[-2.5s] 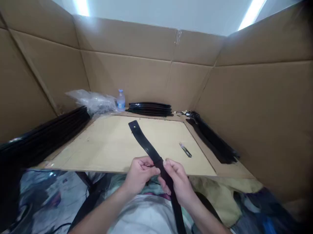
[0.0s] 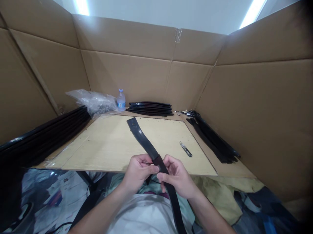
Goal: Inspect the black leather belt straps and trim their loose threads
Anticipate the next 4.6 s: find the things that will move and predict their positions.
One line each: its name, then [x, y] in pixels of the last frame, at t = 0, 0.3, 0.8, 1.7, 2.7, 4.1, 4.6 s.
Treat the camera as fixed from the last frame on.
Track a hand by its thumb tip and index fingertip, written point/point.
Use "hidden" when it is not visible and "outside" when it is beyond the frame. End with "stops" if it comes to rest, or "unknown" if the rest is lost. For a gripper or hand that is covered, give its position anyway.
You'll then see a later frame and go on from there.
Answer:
black leather belt strap: [159, 164] [160, 164] [157, 160] [160, 164] [165, 153] [159, 161] [161, 161]
left hand: [160, 169]/[156, 166] [160, 168]/[156, 168] [156, 161]/[149, 165] [161, 170]/[154, 169] [165, 155]/[160, 156] [160, 165]/[155, 165] [160, 161]/[154, 166]
right hand: [158, 176]/[163, 171] [164, 162]/[165, 170] [165, 162]/[166, 170] [163, 166]/[168, 171] [168, 152]/[171, 161] [162, 164]/[164, 168] [167, 158]/[165, 168]

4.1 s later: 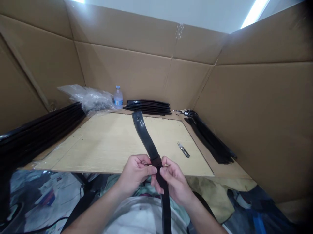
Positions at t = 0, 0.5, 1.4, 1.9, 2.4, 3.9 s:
left hand: [158, 169]/[153, 168] [158, 164]/[151, 168] [162, 176]/[152, 174] [158, 166]/[150, 169] [157, 165]/[148, 163] [160, 168]/[152, 163]
right hand: [160, 167]/[162, 170] [165, 160]/[164, 171] [159, 180]/[165, 177] [163, 162]/[161, 173] [156, 168]/[155, 160] [157, 172]/[156, 162]

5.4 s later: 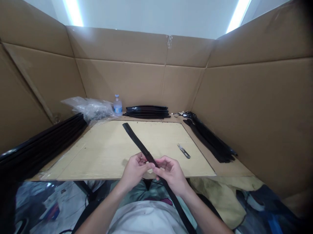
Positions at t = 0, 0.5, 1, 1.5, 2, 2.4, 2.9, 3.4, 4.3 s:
black leather belt strap: [151, 161] [154, 163] [145, 159] [147, 157] [145, 164] [142, 163] [140, 156] stops
thin dark cord: hidden hidden hidden [146, 177] [144, 176] [142, 174] [139, 173] [138, 176] [141, 175]
left hand: [156, 166]/[151, 162] [156, 168]/[156, 167] [146, 158]/[144, 165] [146, 158]/[141, 167] [146, 167]/[147, 167] [141, 166]/[142, 167] [137, 157]/[137, 162] [140, 155]/[139, 158] [136, 154]/[135, 164]
right hand: [154, 170]/[156, 163] [154, 174]/[158, 168] [156, 171]/[151, 163] [157, 167]/[150, 175] [150, 187]/[152, 179] [150, 188]/[148, 168] [153, 178]/[148, 183] [153, 171]/[157, 181] [157, 167]/[162, 176]

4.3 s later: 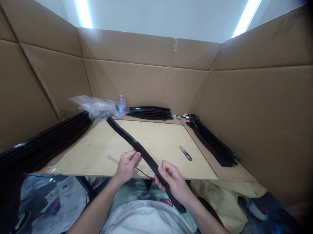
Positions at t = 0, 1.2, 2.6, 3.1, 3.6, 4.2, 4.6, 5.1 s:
black leather belt strap: [144, 154] [148, 157] [148, 161] [149, 157] [154, 161] [154, 160] [148, 161] [151, 158]
left hand: [140, 152]/[138, 162] [146, 159]/[142, 168] [151, 166]/[150, 170] [148, 160]/[145, 170] [150, 164]/[149, 173] [153, 164]/[147, 174] [154, 168]/[151, 173] [152, 163]/[151, 171]
right hand: [160, 167]/[164, 175] [153, 178]/[160, 176] [154, 179]/[153, 170] [161, 169]/[161, 173] [155, 180]/[163, 175] [155, 177]/[161, 173] [157, 176]/[156, 167] [159, 172]/[160, 172]

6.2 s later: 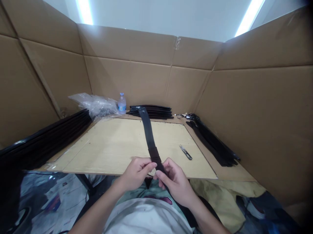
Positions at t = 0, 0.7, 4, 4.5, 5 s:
black leather belt strap: [156, 159] [156, 157] hidden hidden [110, 137]

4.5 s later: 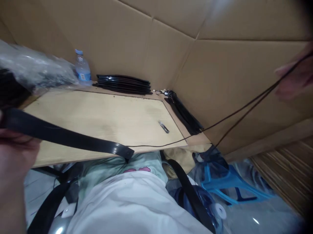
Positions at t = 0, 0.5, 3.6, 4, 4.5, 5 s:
black leather belt strap: hidden [48, 113] [124, 106] [126, 109] [126, 106] [128, 111]
thin dark cord: hidden [116, 162] [136, 135] [136, 136] [126, 114] hidden

